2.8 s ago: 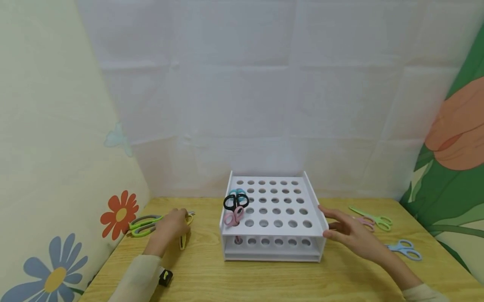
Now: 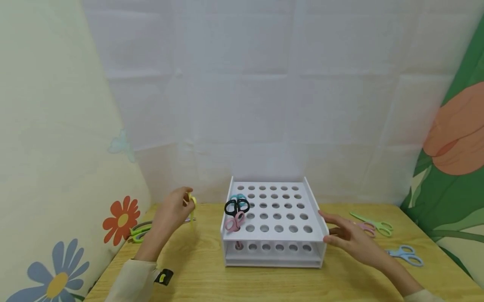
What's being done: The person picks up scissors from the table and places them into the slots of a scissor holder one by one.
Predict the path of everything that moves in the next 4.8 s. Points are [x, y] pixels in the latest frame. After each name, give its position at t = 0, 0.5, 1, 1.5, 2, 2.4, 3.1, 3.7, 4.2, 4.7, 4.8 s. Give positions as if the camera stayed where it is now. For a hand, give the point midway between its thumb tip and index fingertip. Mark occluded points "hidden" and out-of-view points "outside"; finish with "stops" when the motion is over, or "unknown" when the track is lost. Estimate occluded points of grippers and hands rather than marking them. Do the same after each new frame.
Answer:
small yellow scissors: [193, 207] [198, 196] [210, 199] [232, 202] [249, 210] [252, 216] [265, 223] stops
left hand: [185, 196] [190, 186] [200, 186] [219, 192] [234, 201] [240, 207] [257, 213] [259, 220] [259, 220] [257, 215] [255, 214]

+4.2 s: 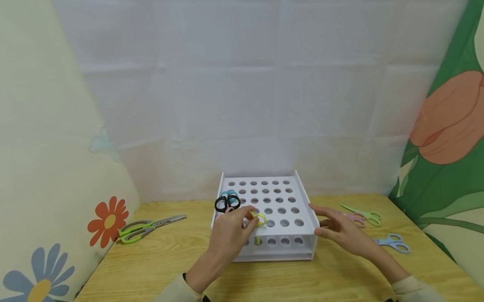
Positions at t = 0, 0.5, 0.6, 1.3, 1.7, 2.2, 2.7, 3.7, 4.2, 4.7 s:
left hand: [250, 216] [248, 211] [246, 210] [212, 188] [190, 186] [162, 195] [150, 213] [141, 236] stops

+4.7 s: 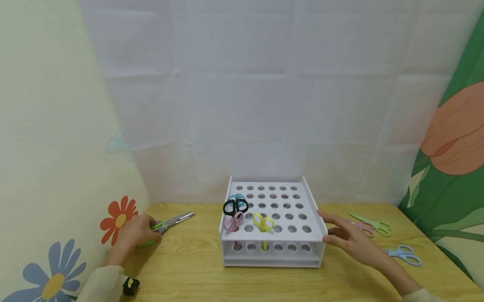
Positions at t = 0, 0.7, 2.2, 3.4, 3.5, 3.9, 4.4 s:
large green and gray scissors: [164, 226] [164, 214] [185, 244] [186, 245] [185, 245] [182, 238] [183, 221]
left hand: [150, 232] [153, 219] [177, 248] [167, 248] [165, 249] [162, 234] [163, 214]

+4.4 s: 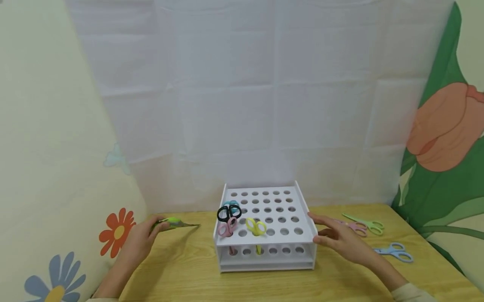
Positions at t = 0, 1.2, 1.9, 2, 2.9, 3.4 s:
large green and gray scissors: [173, 223] [193, 212] [191, 194] [191, 192] [225, 188] [243, 199]
left hand: [160, 222] [184, 196] [173, 179] [173, 178] [205, 170] [230, 177]

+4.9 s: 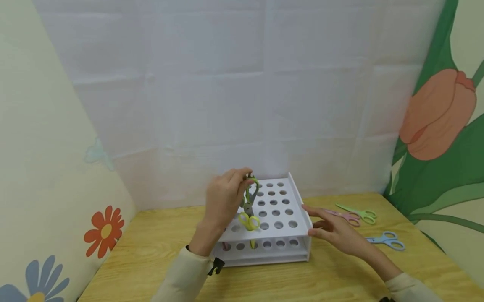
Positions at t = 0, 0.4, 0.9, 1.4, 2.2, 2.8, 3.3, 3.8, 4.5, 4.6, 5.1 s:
left hand: [244, 177] [247, 178] [244, 179] [244, 185] [238, 185] [204, 177] [208, 184] stops

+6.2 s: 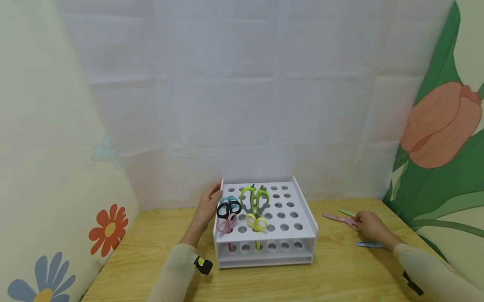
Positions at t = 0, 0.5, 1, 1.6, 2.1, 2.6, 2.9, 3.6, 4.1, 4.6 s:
small pink scissors: [346, 221] [340, 221] [339, 216] [331, 211] [321, 207] [305, 197] [296, 187] [239, 205] [234, 205] [223, 213]
right hand: [346, 223] [347, 217] [343, 207] [340, 202] [336, 195] [331, 184] [330, 176] [304, 188] [289, 192] [278, 203]

